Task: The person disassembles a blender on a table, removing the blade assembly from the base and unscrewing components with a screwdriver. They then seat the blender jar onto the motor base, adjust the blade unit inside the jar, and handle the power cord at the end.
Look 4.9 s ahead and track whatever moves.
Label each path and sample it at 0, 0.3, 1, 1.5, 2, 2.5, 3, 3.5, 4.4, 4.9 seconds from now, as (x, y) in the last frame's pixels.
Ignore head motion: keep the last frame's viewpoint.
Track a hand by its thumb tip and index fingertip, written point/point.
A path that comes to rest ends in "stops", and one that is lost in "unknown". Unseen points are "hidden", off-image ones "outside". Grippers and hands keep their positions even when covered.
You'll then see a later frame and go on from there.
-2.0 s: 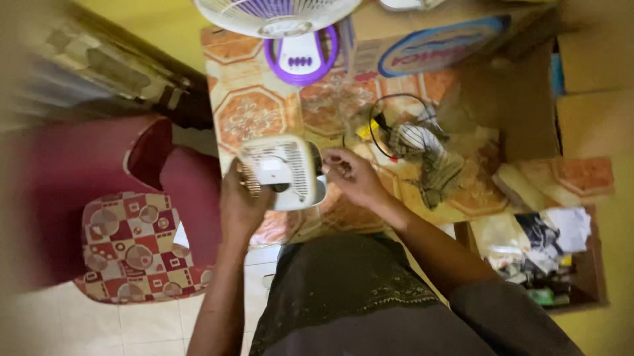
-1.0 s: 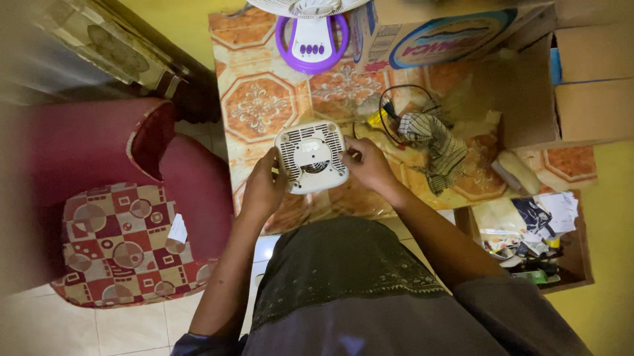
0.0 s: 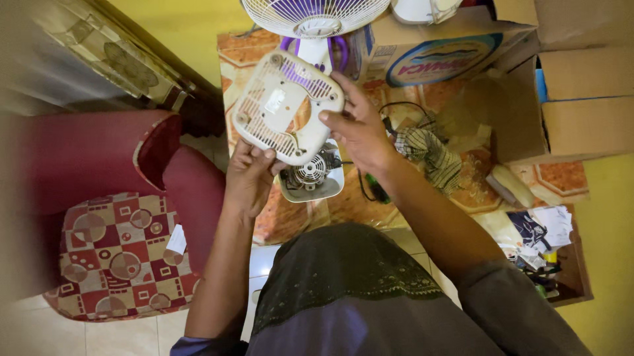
white vented blender bottom cover: (287, 107) (298, 144) (310, 170) (307, 171) (308, 172) (311, 172) (309, 174) (310, 174) (299, 176) (306, 176)
white blender motor base: (312, 176) (312, 176) hidden hidden hidden hidden hidden (321, 173) (330, 174) (330, 169)
black power cord: (399, 103) (399, 103) (399, 103) (399, 103) (399, 103) (399, 103) (399, 103) (351, 145) (327, 175) (335, 179)
left hand: (269, 146)/(264, 125) (269, 169)/(271, 156) (288, 194)/(280, 187) (284, 194)/(277, 188) (284, 186)/(274, 182) (278, 148)/(275, 142) (278, 149)/(278, 149) (282, 152)/(277, 149) (278, 145)/(277, 143) (278, 149)/(272, 148)
right hand: (322, 116)/(329, 75) (327, 133)/(319, 102) (326, 151)/(327, 130) (324, 154)/(323, 132) (327, 149)/(328, 134) (323, 149)/(324, 136) (320, 153)/(323, 139) (330, 182)/(331, 152) (328, 180)/(324, 177) (323, 196)/(329, 178)

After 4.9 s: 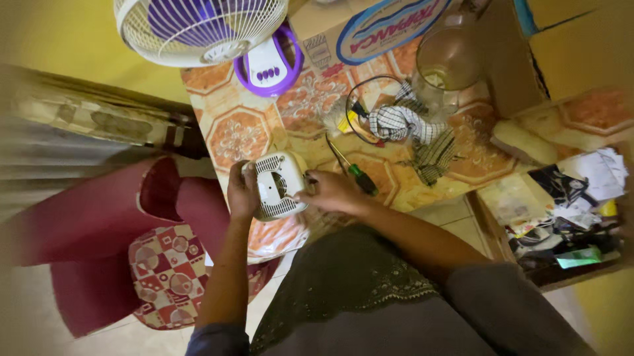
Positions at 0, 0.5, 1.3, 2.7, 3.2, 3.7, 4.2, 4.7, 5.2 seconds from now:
white blender motor base: (296, 175) (291, 181) (274, 186) stops
green and black screwdriver: (359, 175) (359, 175) (359, 175) (359, 175) (359, 175) (359, 175) (360, 176) (370, 166) (388, 171)
black power cord: (311, 180) (321, 171) (342, 178) stops
left hand: (251, 164)/(249, 162) (257, 160)/(257, 153) (289, 193)/(267, 181) (251, 206)/(256, 199) (262, 235)/(265, 229) (290, 241)/(295, 239) (345, 219)/(345, 202) (362, 210)/(365, 194) (365, 188)/(363, 180)
right hand: (299, 201)/(311, 178) (307, 180)/(318, 149) (298, 154)/(301, 132) (360, 144)/(357, 142) (327, 141)/(323, 134) (349, 160)/(349, 159) (368, 183)/(370, 173) (369, 180)/(371, 170) (392, 182)/(390, 170)

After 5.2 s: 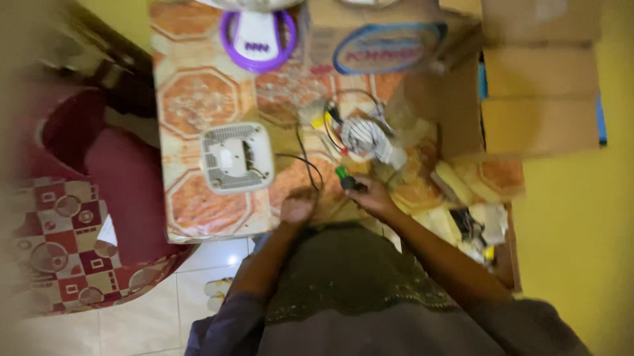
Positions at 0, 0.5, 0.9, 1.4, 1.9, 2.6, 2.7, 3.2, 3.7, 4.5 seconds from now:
green and black screwdriver: (345, 178) (349, 131) (293, 148) (246, 148) (244, 145) (228, 147) (224, 147) (181, 131) (185, 115) (184, 117)
left hand: (316, 190)/(316, 183) (272, 195)/(270, 187) (236, 179)/(237, 173) (229, 175)/(212, 157) (226, 174)/(210, 157) (227, 174)/(213, 157) (228, 175)/(214, 157) (216, 153)/(206, 131) (231, 144)/(223, 121) (229, 147)/(223, 128)
right hand: (344, 190)/(343, 179) (360, 134)/(361, 119) (324, 141)/(321, 110) (278, 149)/(274, 115) (272, 145)/(268, 115) (262, 150)/(245, 100) (258, 148)/(241, 99) (191, 142)/(182, 100) (187, 125)/(181, 93) (186, 131)/(179, 100)

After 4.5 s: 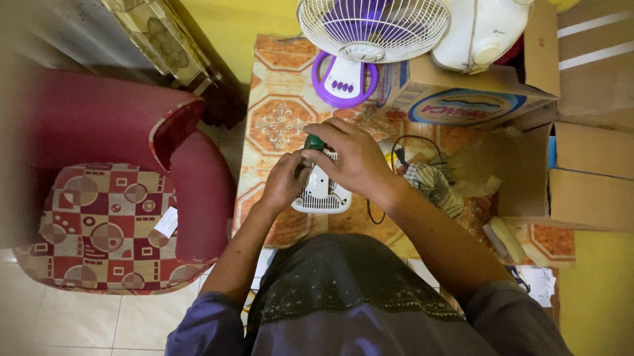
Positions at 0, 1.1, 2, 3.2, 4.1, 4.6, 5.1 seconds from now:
left hand: (309, 171)/(307, 154) (302, 168)/(307, 151) (304, 167)/(306, 151) (302, 165)/(308, 151) (313, 169)/(314, 156) (312, 165)/(317, 149) (309, 170)/(319, 148)
right hand: (307, 156)/(307, 129) (311, 155)/(310, 127) (311, 159)/(313, 132) (308, 162)/(314, 135) (305, 160)/(316, 143) (300, 156)/(308, 135) (310, 163)/(307, 144)

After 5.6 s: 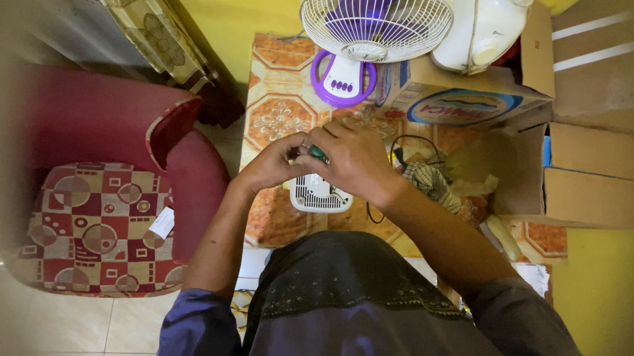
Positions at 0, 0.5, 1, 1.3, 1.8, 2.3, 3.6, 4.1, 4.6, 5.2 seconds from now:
right hand: (302, 162)/(314, 146) (311, 162)/(299, 142) (300, 162)/(313, 145) (306, 165)/(311, 142) (300, 163)/(317, 144) (304, 167)/(310, 145) (297, 160)/(314, 140) (313, 166)/(297, 143) (315, 171)/(311, 142) (308, 170)/(311, 144)

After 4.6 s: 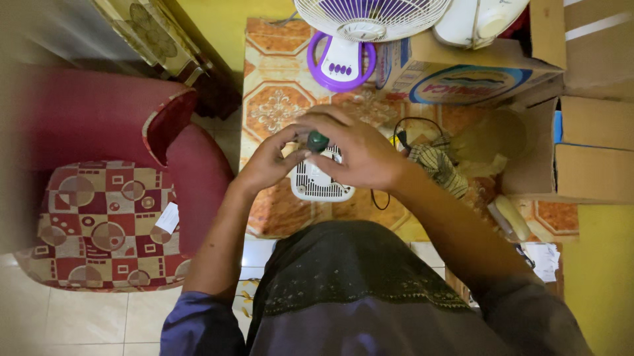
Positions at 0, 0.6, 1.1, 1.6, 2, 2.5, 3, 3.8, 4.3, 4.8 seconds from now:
left hand: (310, 157)/(313, 132) (310, 158)/(316, 132) (312, 162)/(317, 132) (318, 163)/(321, 134) (305, 163)/(317, 137) (310, 159)/(313, 136) (321, 184)/(311, 148) stops
right hand: (315, 159)/(309, 129) (307, 158)/(310, 131) (300, 152)/(321, 135) (298, 150)/(321, 129) (305, 157)/(313, 137) (315, 160)/(304, 134) (308, 157)/(305, 136) (320, 162)/(311, 140) (318, 165)/(307, 142) (317, 161)/(310, 135)

